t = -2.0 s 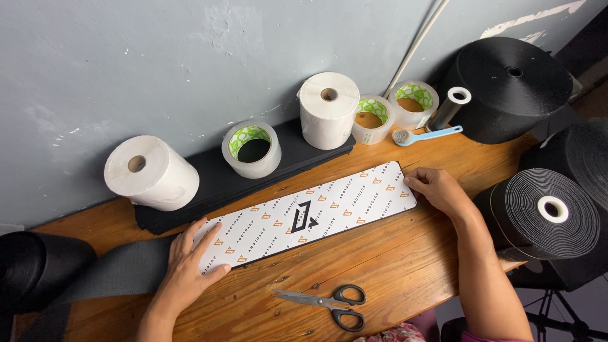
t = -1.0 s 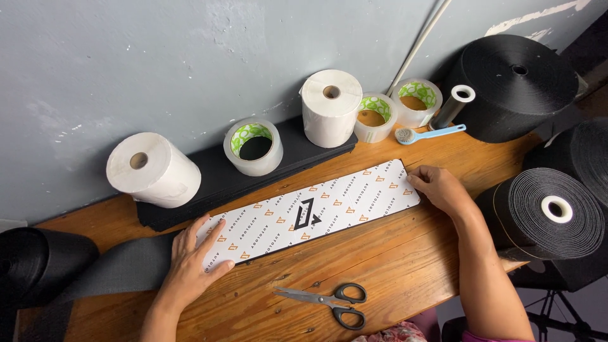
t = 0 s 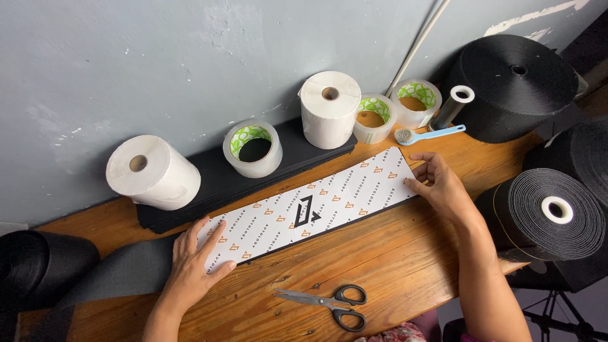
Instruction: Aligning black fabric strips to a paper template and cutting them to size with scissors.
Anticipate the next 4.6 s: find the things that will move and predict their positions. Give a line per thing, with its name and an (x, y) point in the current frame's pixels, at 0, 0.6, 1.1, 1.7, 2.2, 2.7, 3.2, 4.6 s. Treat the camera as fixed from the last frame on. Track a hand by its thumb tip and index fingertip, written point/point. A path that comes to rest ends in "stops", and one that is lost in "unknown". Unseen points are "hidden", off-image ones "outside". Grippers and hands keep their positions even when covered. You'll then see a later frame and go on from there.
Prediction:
right hand: (407, 181)/(410, 160) (410, 181)/(429, 171) (411, 182)/(406, 176) (411, 184)/(411, 179) (412, 184)/(412, 177) (412, 184)/(413, 180) (416, 185)/(416, 180) (411, 181)/(418, 188)

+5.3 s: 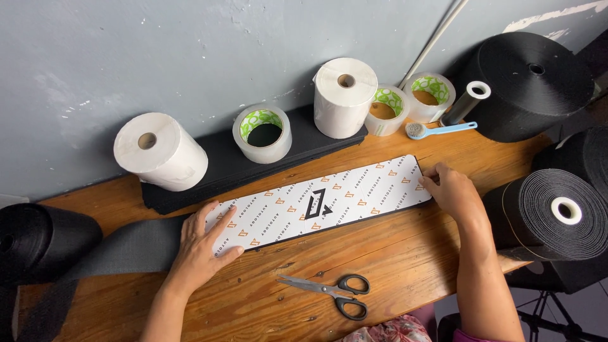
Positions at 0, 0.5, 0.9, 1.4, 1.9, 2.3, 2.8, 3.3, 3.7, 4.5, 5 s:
white printed paper template: (317, 202) (318, 203) (334, 207) (345, 206) (349, 205) (350, 205) (344, 208) (343, 208) (338, 210) (344, 206) (344, 206)
long black fabric strip unwinding from its roll: (155, 246) (150, 250) (130, 274) (140, 269) (148, 265) (151, 267) (125, 294) (125, 294) (125, 294) (125, 294) (149, 296)
left hand: (240, 249)/(234, 210) (242, 248)/(235, 210) (258, 256)/(247, 217) (268, 255)/(255, 216) (269, 256)/(258, 217) (271, 256)/(260, 217) (274, 259)/(264, 220) (200, 247)/(189, 230) (91, 259)/(93, 231) (203, 226)/(204, 215) (232, 226)/(226, 229)
right hand: (422, 180)/(430, 181) (423, 180)/(431, 179) (444, 175)/(443, 173) (457, 174)/(452, 172) (464, 177)/(452, 170) (462, 175)/(454, 168) (288, 262)/(278, 230) (285, 264)/(273, 230) (282, 265)/(267, 235) (287, 262)/(274, 230) (289, 263)/(276, 230)

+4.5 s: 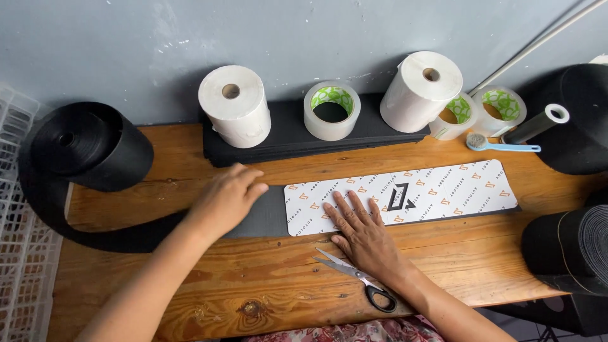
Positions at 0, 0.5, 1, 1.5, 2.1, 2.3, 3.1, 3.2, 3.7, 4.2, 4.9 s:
white printed paper template: (399, 197) (399, 198) (401, 197) (413, 199) (440, 196) (446, 197) stops
long black fabric strip unwinding from its roll: (253, 220) (248, 228) (249, 229) (266, 226) (297, 222) (303, 221) (296, 227) (296, 227) (294, 229) (296, 229) (298, 235)
left hand: (264, 185)/(263, 175) (286, 192)/(277, 194) (290, 195)/(288, 196) (301, 197)/(298, 198) (328, 198)/(325, 195) (333, 195)/(330, 193) (334, 198)/(330, 195) (334, 198)/(330, 197) (337, 195)/(331, 197) (336, 195)/(332, 197) (335, 200)/(329, 202)
right hand: (331, 238)/(324, 205) (331, 240)/(325, 206) (334, 240)/(328, 207) (344, 237)/(339, 206) (371, 233)/(365, 203) (376, 231)/(371, 203) (366, 230)/(373, 204) (360, 229)/(364, 199) (359, 228)/(361, 201) stops

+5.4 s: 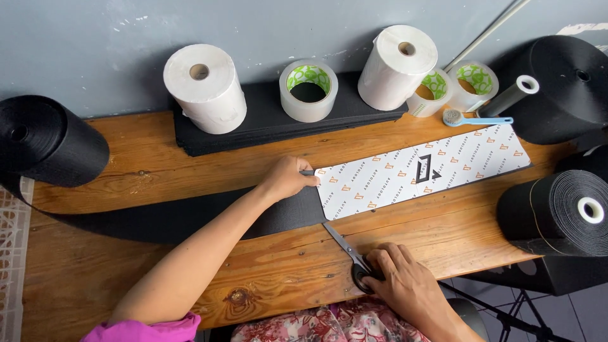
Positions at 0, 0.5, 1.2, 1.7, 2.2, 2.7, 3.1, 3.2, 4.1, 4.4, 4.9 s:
black-handled scissors: (357, 259) (365, 264) (370, 266) (347, 253) stops
right hand: (365, 283)/(372, 262) (381, 284)/(386, 264) (391, 284)/(395, 272) (356, 230)/(351, 203) (329, 221)/(323, 175) (326, 221)/(321, 179) (326, 220)/(322, 179) (326, 220)/(322, 179) (326, 222)/(322, 181) (327, 224)/(321, 181) (372, 271)/(376, 253)

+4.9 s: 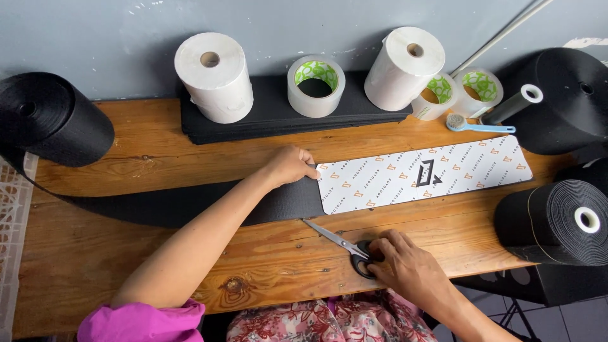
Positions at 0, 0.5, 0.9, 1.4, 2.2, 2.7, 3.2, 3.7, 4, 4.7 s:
black-handled scissors: (349, 247) (368, 281) (362, 277) (340, 244) (340, 239) (337, 236) (337, 236) (335, 237) stops
right hand: (370, 267)/(375, 250) (381, 311)/(373, 321) (388, 288)/(367, 315) (360, 252)/(344, 279) (358, 246)/(342, 273) (348, 241)/(340, 268) (350, 244)/(339, 268) (348, 244)/(338, 268) (347, 243)/(337, 268) (340, 245)/(335, 271)

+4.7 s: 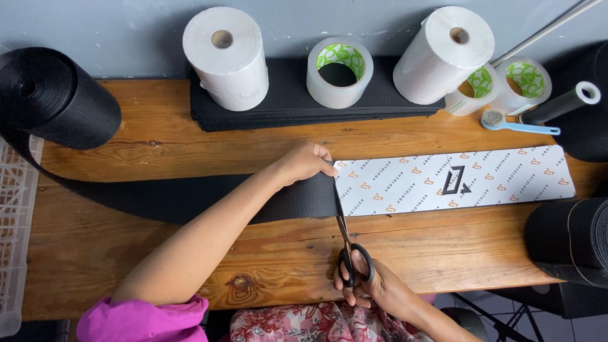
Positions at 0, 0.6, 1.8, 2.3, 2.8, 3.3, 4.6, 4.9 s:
right hand: (355, 252)/(347, 278) (352, 253)/(348, 278) (353, 243)/(344, 270) (350, 244)/(346, 269) (351, 245)/(346, 270) (352, 239)/(347, 265) stops

